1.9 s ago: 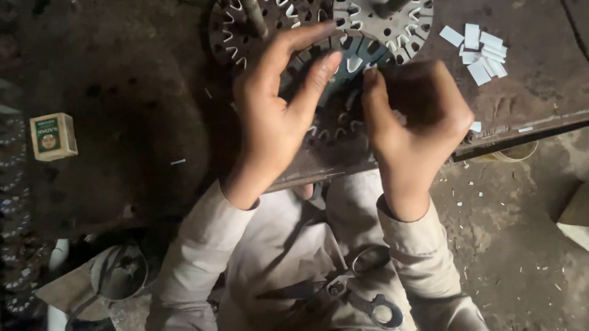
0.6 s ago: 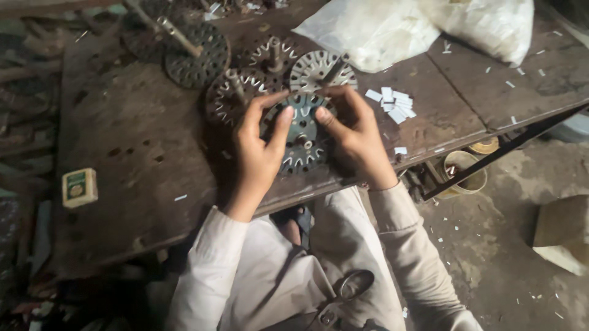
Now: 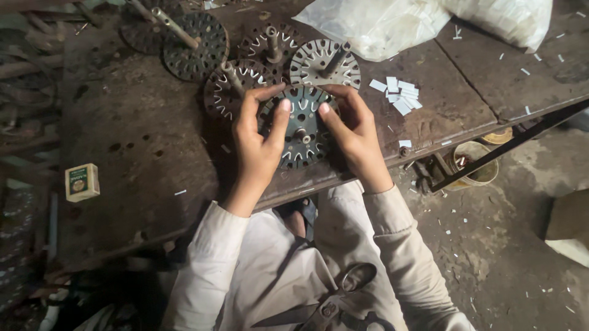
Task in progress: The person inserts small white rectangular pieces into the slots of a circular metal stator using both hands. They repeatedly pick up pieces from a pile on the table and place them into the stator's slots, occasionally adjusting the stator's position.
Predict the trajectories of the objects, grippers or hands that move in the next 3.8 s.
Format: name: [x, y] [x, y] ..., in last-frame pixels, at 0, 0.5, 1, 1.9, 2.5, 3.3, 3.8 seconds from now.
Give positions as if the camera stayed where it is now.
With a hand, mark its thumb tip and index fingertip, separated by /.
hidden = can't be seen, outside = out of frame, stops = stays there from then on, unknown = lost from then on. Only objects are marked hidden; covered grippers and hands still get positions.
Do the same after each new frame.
large metal scissors: [329, 310] [329, 310] [329, 310] [323, 313] [321, 313] [359, 304] [375, 246]
left hand: [285, 103]/[280, 89] [284, 103]/[280, 88] [282, 103]/[276, 87] [359, 164]/[362, 149] [406, 123]/[406, 103] [399, 132]/[404, 125] [338, 180]/[338, 169]
right hand: [322, 108]/[322, 90] [318, 105]/[319, 105] [309, 125]/[324, 105] [345, 312]/[341, 297] [354, 316]/[344, 292] outside [343, 272]/[348, 260]

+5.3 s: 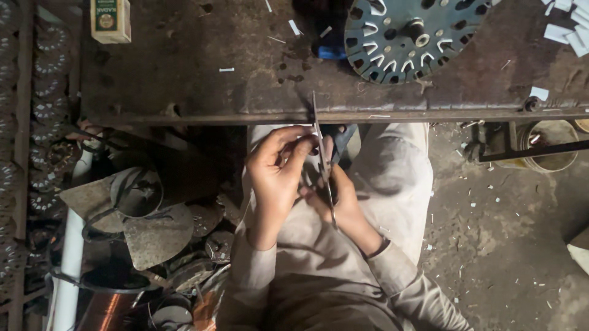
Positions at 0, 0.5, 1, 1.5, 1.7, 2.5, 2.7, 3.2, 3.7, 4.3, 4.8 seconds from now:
dark blue-green metal stator: [416, 26] [416, 26] [416, 26] [416, 26] [416, 26] [416, 26] [416, 26] [416, 26] [416, 26] [431, 13] [421, 29]
large metal scissors: [323, 161] [326, 159] [325, 161] [324, 163] [325, 162] [337, 240] [337, 246] stops
small white rectangular piece: [314, 134] [313, 143] [314, 142] [310, 143] [311, 141] [354, 188] [390, 211] [393, 207] [389, 215] hidden hidden
left hand: [307, 140]/[306, 130] [315, 150]/[312, 141] [312, 151]/[311, 137] [313, 152]/[310, 139] [314, 149]/[310, 137] [343, 198]/[342, 185] [386, 214]/[387, 204] [391, 217]/[385, 216] [383, 207]/[372, 201] outside outside
right hand: [306, 192]/[315, 178] [314, 184]/[320, 179] [306, 192]/[316, 161] [319, 189]/[325, 190] [319, 189]/[325, 190] [375, 258]/[380, 239] [395, 221]/[398, 212] [410, 221]/[406, 216] [394, 233]/[406, 218] [522, 35]/[525, 52] outside/[530, 13]

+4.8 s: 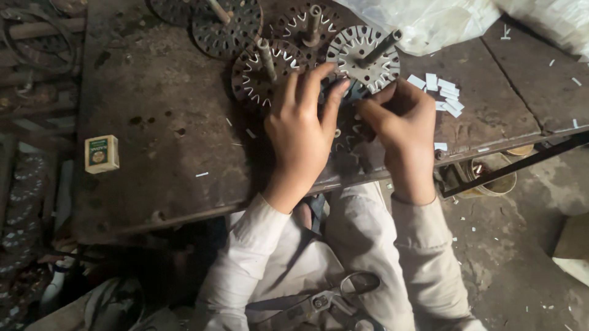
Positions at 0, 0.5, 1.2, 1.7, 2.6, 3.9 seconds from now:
dark blue-green metal stator: [331, 118] [333, 118] [331, 119] [322, 120] [320, 123] [314, 122]
left hand: [346, 83]/[332, 66] [342, 85]/[327, 71] [336, 83]/[323, 69] [331, 84]/[317, 69] stops
right hand: [363, 102]/[372, 107] [353, 97]/[369, 114] [357, 95]/[372, 87] [364, 95]/[371, 94] [348, 107]/[358, 83] [342, 108]/[365, 97]

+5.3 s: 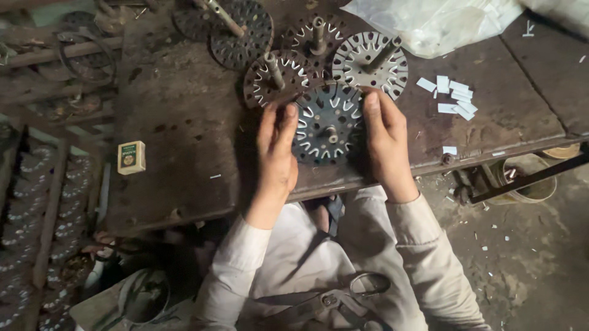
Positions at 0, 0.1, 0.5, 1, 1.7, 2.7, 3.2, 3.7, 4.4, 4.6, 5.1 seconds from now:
dark blue-green metal stator: [329, 124] [331, 120] [334, 121] [332, 130] [339, 129] [339, 132] [340, 139] [321, 143] [341, 187] [350, 215] [351, 229]
left hand: [290, 111]/[290, 96] [298, 112]/[295, 98] [328, 105]/[326, 81] [329, 109]/[332, 87] [329, 102]/[327, 79] [329, 100]/[328, 80] [335, 110]/[334, 87] [329, 124]/[330, 103] [350, 168]/[348, 140] [341, 193]/[340, 165] [336, 176]/[338, 165]
right hand: [372, 96]/[356, 95] [371, 88]/[355, 95] [360, 104]/[373, 86] [353, 113]/[355, 103] [354, 110]/[370, 89] [344, 99]/[356, 84] [361, 105]/[364, 94] [351, 111]/[356, 104] [365, 176]/[382, 159] [355, 204]/[378, 180] [358, 190]/[375, 188]

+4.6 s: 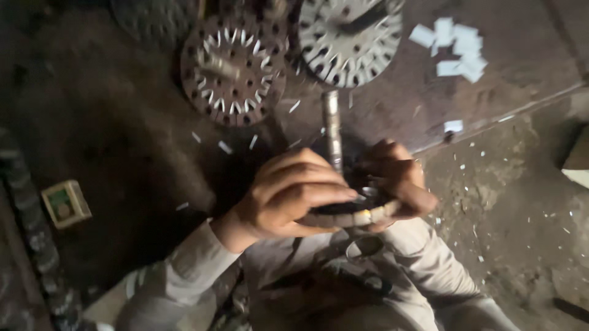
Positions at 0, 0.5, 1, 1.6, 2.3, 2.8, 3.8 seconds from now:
dark blue-green metal stator: [348, 200] [354, 224] [308, 129] [295, 102] [284, 111] stops
large metal scissors: [339, 274] [339, 274] [339, 274] [339, 274] [319, 300] [332, 259] [271, 235]
small white rectangular piece: [449, 68] [449, 68] [449, 68] [449, 68] [438, 79] [361, 140] [231, 242]
left hand: [349, 221]/[344, 191] [341, 209]/[344, 198] [308, 140]/[281, 111] [286, 130]/[252, 96] [463, 153]/[457, 80] [379, 225]/[386, 219] [230, 255]/[221, 244]
right hand: [367, 226]/[392, 186] [369, 208]/[388, 194] [340, 126]/[356, 82] [351, 238]/[359, 228] [354, 309]/[334, 281] [342, 279]/[353, 251] [266, 258]/[278, 247]

